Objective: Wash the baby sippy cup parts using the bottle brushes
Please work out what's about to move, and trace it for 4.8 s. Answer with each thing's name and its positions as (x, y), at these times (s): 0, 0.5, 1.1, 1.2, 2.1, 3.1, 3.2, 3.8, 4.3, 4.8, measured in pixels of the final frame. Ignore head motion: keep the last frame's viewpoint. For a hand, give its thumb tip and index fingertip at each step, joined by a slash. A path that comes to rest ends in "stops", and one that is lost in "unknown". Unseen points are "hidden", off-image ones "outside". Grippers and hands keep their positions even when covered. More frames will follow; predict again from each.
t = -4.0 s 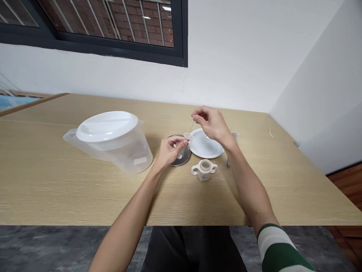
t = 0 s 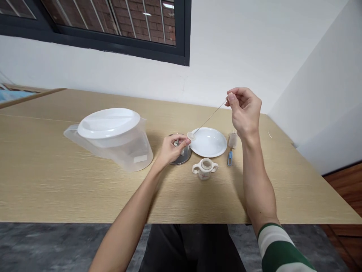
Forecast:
thin wire straw brush: (210, 119) (202, 123) (200, 123) (200, 124) (197, 126) (195, 126) (195, 126) (194, 127) (193, 128) (191, 130)
right hand: (230, 91)/(226, 93) (216, 98)/(216, 100) (212, 100)/(212, 103) (212, 100)/(211, 103) (205, 103)/(206, 107) (203, 106)/(203, 109) (202, 107)/(202, 110) (201, 109)/(200, 112) (198, 113)/(196, 115) (193, 121)/(190, 123)

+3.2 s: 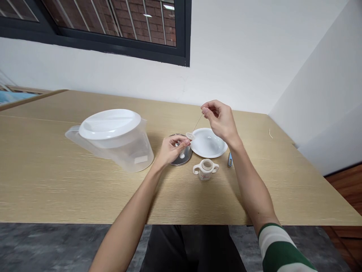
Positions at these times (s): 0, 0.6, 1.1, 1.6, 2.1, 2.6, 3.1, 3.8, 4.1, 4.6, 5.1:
thin wire straw brush: (195, 127) (195, 127) (193, 129) (191, 131) (186, 134) (187, 134) (188, 133) (198, 128) (201, 126) (210, 123) (207, 125)
right hand: (203, 107)/(202, 111) (201, 110)/(200, 113) (198, 114)/(196, 116) (193, 122)/(190, 124) (189, 128)/(185, 130) (189, 128)/(185, 130) (190, 126)/(187, 128) (204, 110)/(204, 112) (209, 104)/(210, 107) (229, 94)/(229, 98) (223, 96)/(224, 101)

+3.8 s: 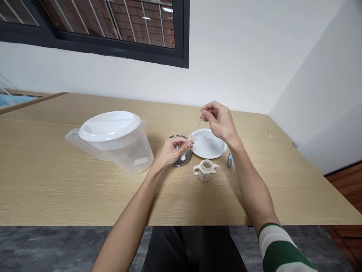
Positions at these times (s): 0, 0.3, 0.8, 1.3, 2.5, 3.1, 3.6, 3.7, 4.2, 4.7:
thin wire straw brush: (197, 128) (200, 127) (209, 124) (206, 125) (205, 125) (196, 128) (191, 134) (191, 134) (194, 131) (207, 124)
right hand: (203, 111)/(203, 113) (208, 105)/(209, 108) (228, 95)/(228, 99) (221, 97)/(223, 102) (220, 99)/(221, 101) (207, 106)/(206, 108) (194, 119)/(192, 122) (193, 122)/(190, 124) (197, 111)/(199, 115) (228, 92)/(224, 94)

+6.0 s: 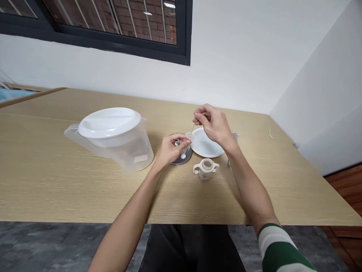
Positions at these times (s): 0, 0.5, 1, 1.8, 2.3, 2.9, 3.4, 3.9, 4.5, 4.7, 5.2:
thin wire straw brush: (192, 131) (191, 132) (190, 132) (207, 122) (202, 125) (190, 131) (189, 131) (196, 127) (207, 122) (203, 125) (187, 130)
right hand: (196, 114)/(196, 117) (196, 118)/(193, 121) (193, 119)/(190, 122) (232, 91)/(227, 91) (222, 95)/(218, 96) (195, 113)/(193, 116) (191, 122)/(188, 125) (201, 106)/(202, 111) (230, 91)/(227, 93) (220, 95)/(219, 98) (189, 122)/(187, 124)

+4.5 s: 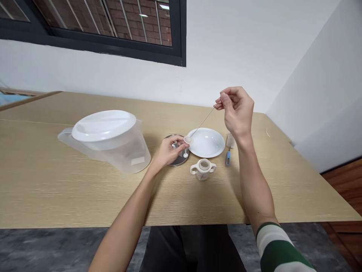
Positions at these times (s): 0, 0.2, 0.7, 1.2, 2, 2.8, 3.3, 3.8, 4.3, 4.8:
thin wire straw brush: (203, 122) (199, 125) (183, 131) (196, 124) (200, 123) (194, 126) (187, 132) (188, 130) (201, 121) (198, 124)
right hand: (224, 92)/(221, 94) (214, 96)/(213, 99) (185, 123)/(183, 125) (206, 101)/(206, 104) (214, 95)/(212, 97) (203, 104)/(202, 106) (189, 119)/(186, 122) (191, 115)/(190, 117) (219, 94)/(216, 96) (214, 96)/(210, 96)

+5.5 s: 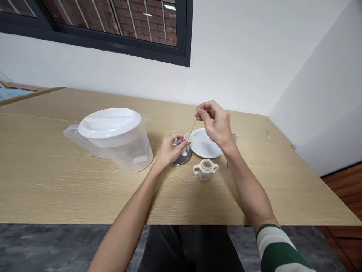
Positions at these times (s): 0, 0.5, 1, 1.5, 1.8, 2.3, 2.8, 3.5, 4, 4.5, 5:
thin wire straw brush: (192, 128) (187, 130) (186, 130) (190, 129) (198, 125) (214, 118) (202, 124) (189, 130) (193, 129) (207, 122) (199, 126)
right hand: (199, 109)/(197, 111) (189, 122)/(186, 123) (192, 111)/(198, 124) (192, 117)/(192, 122) (205, 105)/(205, 114) (240, 90)/(232, 100) (214, 99)/(212, 109) (187, 118)/(189, 125) (196, 110)/(195, 118) (226, 94)/(219, 101) (208, 101)/(206, 110)

